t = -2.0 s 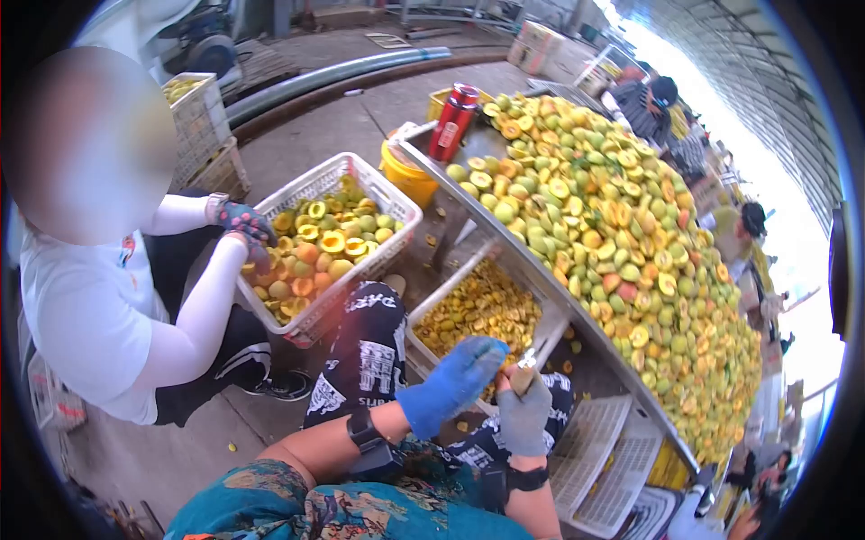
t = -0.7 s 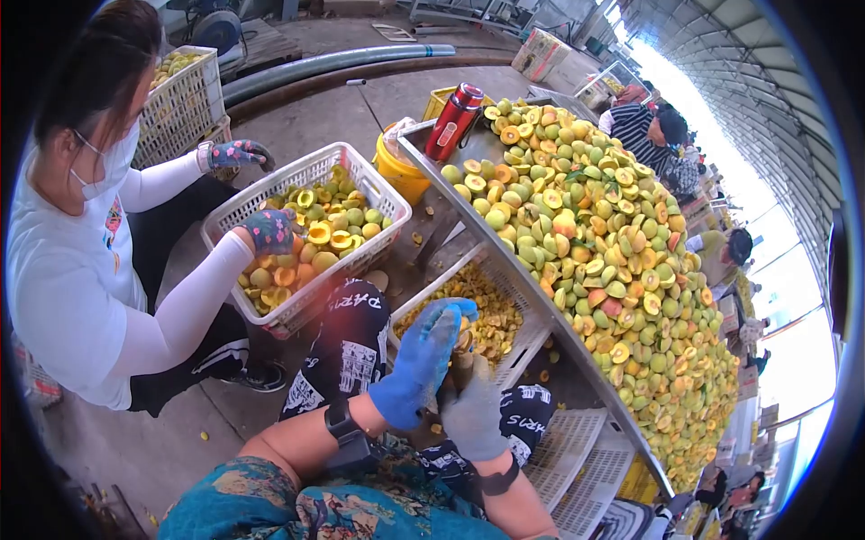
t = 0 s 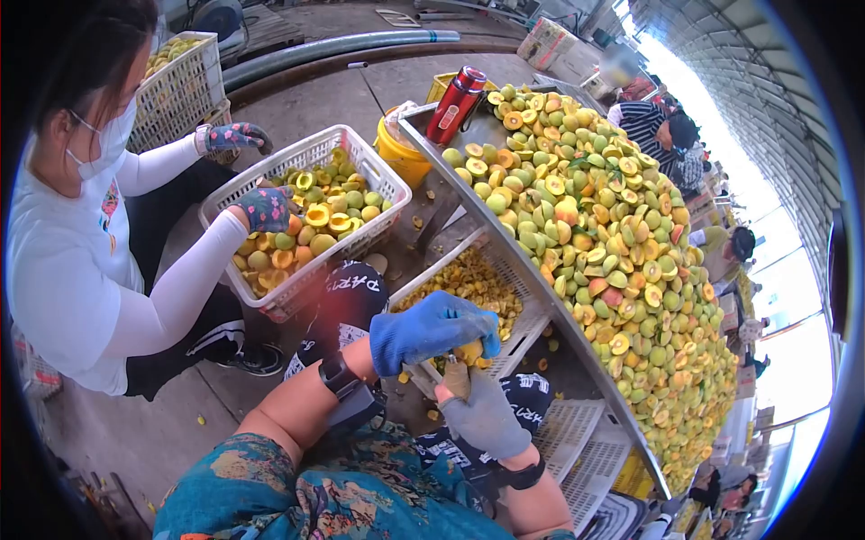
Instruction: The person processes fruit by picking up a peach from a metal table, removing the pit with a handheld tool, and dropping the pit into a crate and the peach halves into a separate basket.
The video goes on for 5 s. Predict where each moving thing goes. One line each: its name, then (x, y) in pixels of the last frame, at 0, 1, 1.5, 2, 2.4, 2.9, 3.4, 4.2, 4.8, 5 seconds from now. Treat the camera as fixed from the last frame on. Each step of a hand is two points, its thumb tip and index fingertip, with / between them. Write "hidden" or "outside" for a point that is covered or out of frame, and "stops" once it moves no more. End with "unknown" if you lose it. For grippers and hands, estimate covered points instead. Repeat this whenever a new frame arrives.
wooden-handled pitting tool: (454, 377) (524, 345) (507, 348) (472, 352) (469, 349) (510, 322) (520, 317) (482, 331) (478, 350) (483, 354)
orange-yellow peach half: (468, 351) (476, 293) (490, 307) (467, 315) (459, 315) hidden hidden hidden hidden hidden
yellow-green peach half: hidden hidden hidden hidden hidden hidden (527, 213) (494, 298) (487, 325) (493, 330)
left hand: (490, 319)/(485, 349) (462, 247)/(490, 265) (474, 265)/(500, 280) (462, 278)/(479, 290) (461, 281)/(461, 281) (483, 202)/(474, 188) (535, 215)/(531, 203) (482, 287)/(500, 278) (474, 304)/(499, 303) (481, 311)/(499, 309)
right hand: (437, 392)/(447, 385) (552, 327)/(515, 344) (491, 352)/(512, 344) (453, 358)/(475, 349) (458, 356)/(467, 354) (502, 326)/(497, 326) (511, 319)/(510, 320) (461, 334)/(478, 328) (457, 355)/(474, 337) (459, 361)/(478, 337)

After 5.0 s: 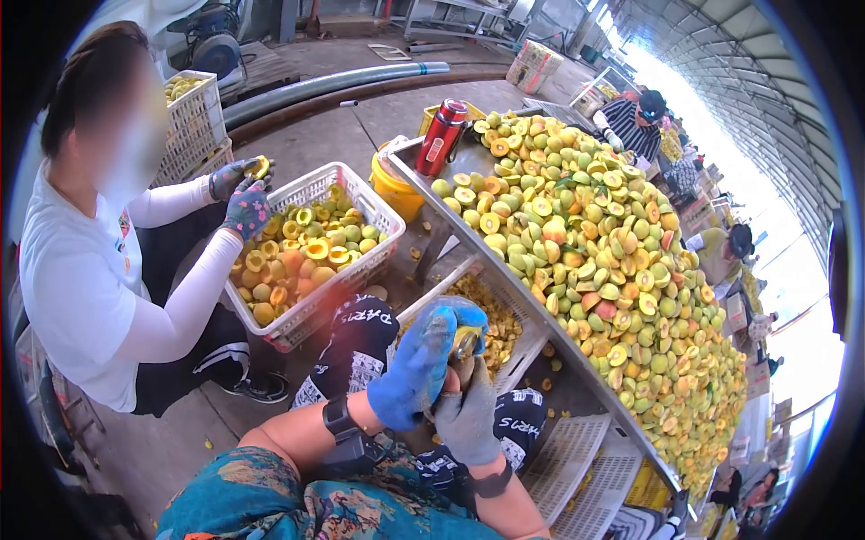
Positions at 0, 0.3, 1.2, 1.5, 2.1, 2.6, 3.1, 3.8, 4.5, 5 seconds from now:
wooden-handled pitting tool: (464, 366) (461, 368) (458, 375) (497, 362) (476, 343) (507, 331) (503, 316) (489, 323) (421, 392) (436, 398)
yellow-green peach half: (466, 340) (464, 341) (461, 341) (457, 323) (460, 328) hidden hidden hidden hidden hidden
yellow peach half: (465, 194) (465, 194) (465, 194) (465, 194) (465, 194) (465, 194) (471, 193) (457, 260) (416, 367) (446, 370)
left hand: (451, 322)/(473, 321) (446, 320)/(468, 321) (462, 301)/(479, 326) (454, 309)/(459, 306) (461, 312)/(459, 314) (393, 217)/(385, 197) (472, 192)/(475, 183) (442, 225)/(469, 235) (389, 329)/(434, 333) (458, 326)/(468, 361)
right hand: (440, 372)/(459, 350) (447, 376)/(458, 360) (454, 380)/(442, 396) (517, 345)/(488, 363) (469, 347)/(482, 347) (503, 327)/(505, 329) (501, 312)/(493, 322) (476, 331)/(483, 319) (401, 398)/(416, 386) (440, 403)/(420, 421)

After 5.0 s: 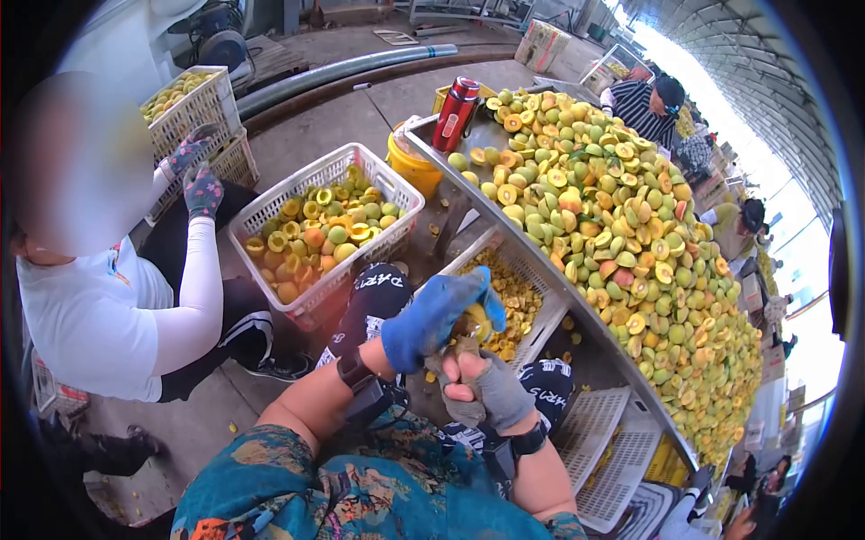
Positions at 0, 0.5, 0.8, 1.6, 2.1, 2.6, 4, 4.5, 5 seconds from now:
wooden-handled pitting tool: (464, 351) (510, 328) (525, 306) (501, 305) (518, 298) (524, 285) (479, 330) (465, 355) (519, 323)
yellow peach half: (473, 321) (482, 284) (503, 293) (491, 288) hidden hidden hidden hidden hidden
green-skinned peach half: (457, 161) (457, 161) (457, 161) (457, 161) (457, 161) (456, 164) (479, 300) (479, 323) (485, 272)
left hand: (483, 276)/(494, 313) (483, 277)/(488, 269) (506, 286)/(509, 270) (491, 283)/(495, 266) (439, 173)/(438, 153) (474, 170)/(460, 156) (458, 284)/(489, 276) (490, 295)/(491, 326) (489, 256)/(495, 250)
right hand: (468, 355)/(448, 376) (536, 306)/(494, 318) (512, 310)/(504, 305) (496, 310)/(502, 304) (517, 295)/(513, 299) (523, 283)/(517, 289) (460, 337)/(468, 324) (449, 362)/(452, 374) (546, 301)/(498, 310)

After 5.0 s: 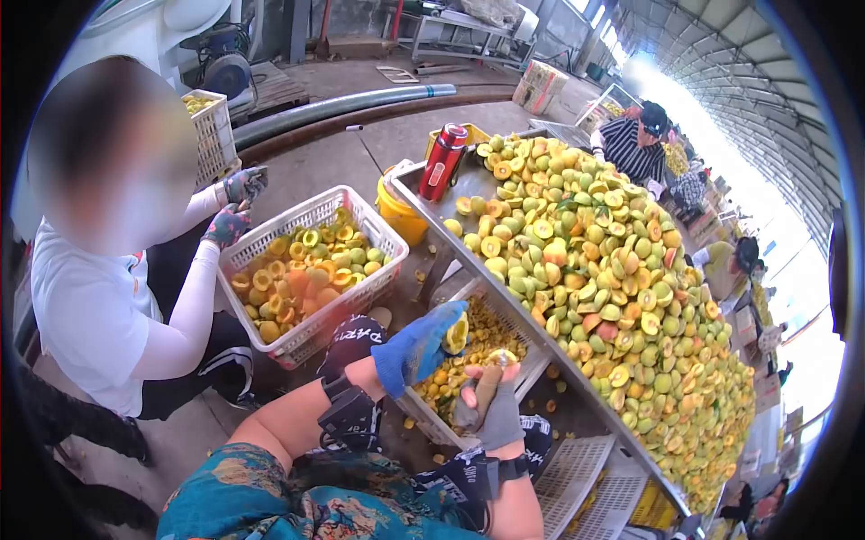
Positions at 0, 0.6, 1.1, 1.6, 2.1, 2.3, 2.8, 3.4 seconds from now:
wooden-handled pitting tool: (488, 385) (488, 347) (461, 364) (500, 355) (489, 349) (493, 347) (495, 342) (460, 383)
green-skinned peach half: (456, 333) (465, 343) (441, 345) (408, 291) hidden hidden hidden hidden
orange-fleshed peach half: (464, 205) (464, 205) (464, 205) (464, 205) (464, 205) (461, 207) (487, 240) (461, 357)
left hand: (460, 318)/(467, 311) (460, 329)/(465, 326) (445, 340)/(447, 325) (412, 308)/(404, 278) (468, 202)/(469, 193) (463, 206)/(461, 191) (494, 222)/(498, 224) (456, 343)/(477, 333)
right hand: (517, 364)/(468, 371) (466, 352)/(472, 342) (453, 371)/(459, 364) (493, 356)/(499, 358) (488, 349)/(487, 356) (491, 347)/(489, 352) (485, 349)/(492, 346) (441, 387)/(457, 375)

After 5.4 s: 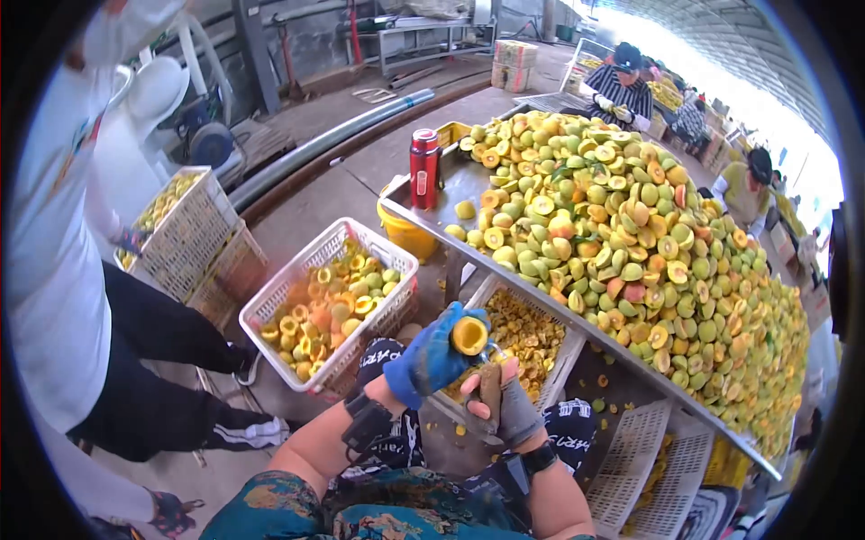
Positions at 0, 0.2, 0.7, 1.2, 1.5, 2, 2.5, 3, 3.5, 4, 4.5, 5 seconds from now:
wooden-handled pitting tool: (491, 385) (503, 365) (518, 333) (509, 336) (500, 343) (527, 338) (522, 333) (476, 354) (454, 382) (474, 390) (483, 390) (488, 396)
orange-fleshed peach half: (469, 336) (466, 320) (495, 336) (481, 324) (490, 327) hidden hidden hidden hidden hidden hidden hidden
yellow-orange peach half: (456, 232) (456, 232) (456, 232) (456, 232) (456, 232) (456, 232) (467, 215) (459, 324) (443, 350) (473, 362) (487, 359) (493, 368)
left hand: (465, 319)/(484, 321) (461, 310)/(478, 308) (503, 325)/(503, 319) (483, 320)/(485, 304) (491, 322)/(495, 301) (446, 228)/(446, 217) (474, 227)/(468, 210) (436, 303)/(459, 297) (421, 338)/(445, 330) (457, 346)/(477, 344) (478, 352)/(487, 347) (486, 332)/(508, 362)
right hand: (514, 361)/(467, 388) (523, 341)/(480, 358) (512, 338)/(507, 331) (510, 344)/(509, 333) (501, 347)/(502, 338) (523, 341)/(525, 336) (515, 336)/(515, 335) (465, 360)/(470, 356) (431, 390)/(447, 378) (455, 402)/(464, 392) (468, 401)/(473, 393) (472, 403)/(470, 405)

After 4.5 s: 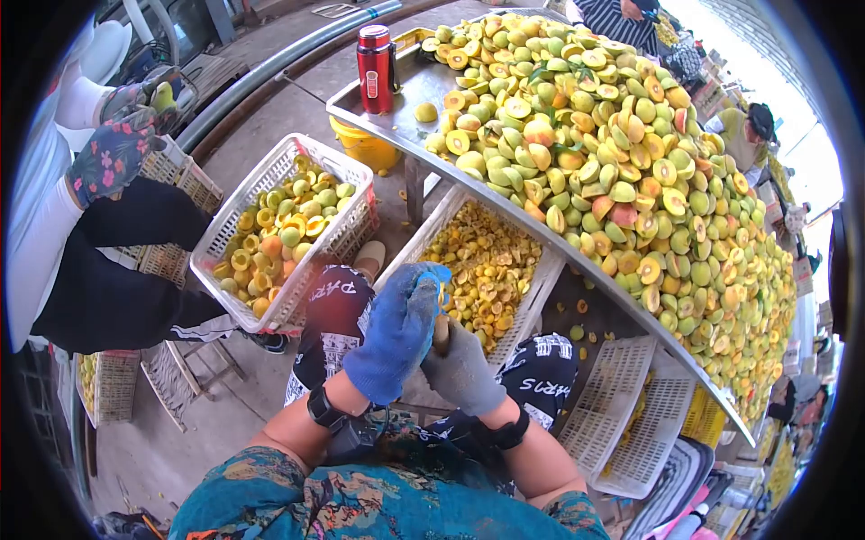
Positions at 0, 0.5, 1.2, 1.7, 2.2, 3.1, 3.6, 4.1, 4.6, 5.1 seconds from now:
wooden-handled pitting tool: (441, 329) (444, 342) (452, 321) (478, 288) (497, 291) (445, 325) (460, 286) (479, 277) (494, 277) (425, 312)
yellow-orange peach half: (441, 294) (444, 310) (449, 283) (460, 275) (468, 289) (413, 300) (392, 279) hidden hidden hidden
pale green peach half: hidden hidden (457, 142) (457, 142) (457, 142) (457, 142) (457, 142) (457, 142) (462, 141) (410, 278)
left hand: (428, 285)/(441, 277) (434, 261)/(466, 302) (440, 247)/(462, 266) (453, 263)/(463, 261) (461, 286)/(451, 256) (413, 318)/(411, 281) (381, 276)/(377, 252) (435, 140)/(443, 120) (463, 145)/(453, 128) (377, 255)/(413, 241)
right hand: (422, 344)/(428, 334) (423, 353)/(422, 353) (441, 333)/(433, 334) (454, 291)/(460, 281) (468, 294)/(470, 287) (434, 337)/(449, 314) (457, 298)/(466, 287) (474, 282)/(477, 279) (479, 280)/(493, 270) (406, 325)/(423, 303)

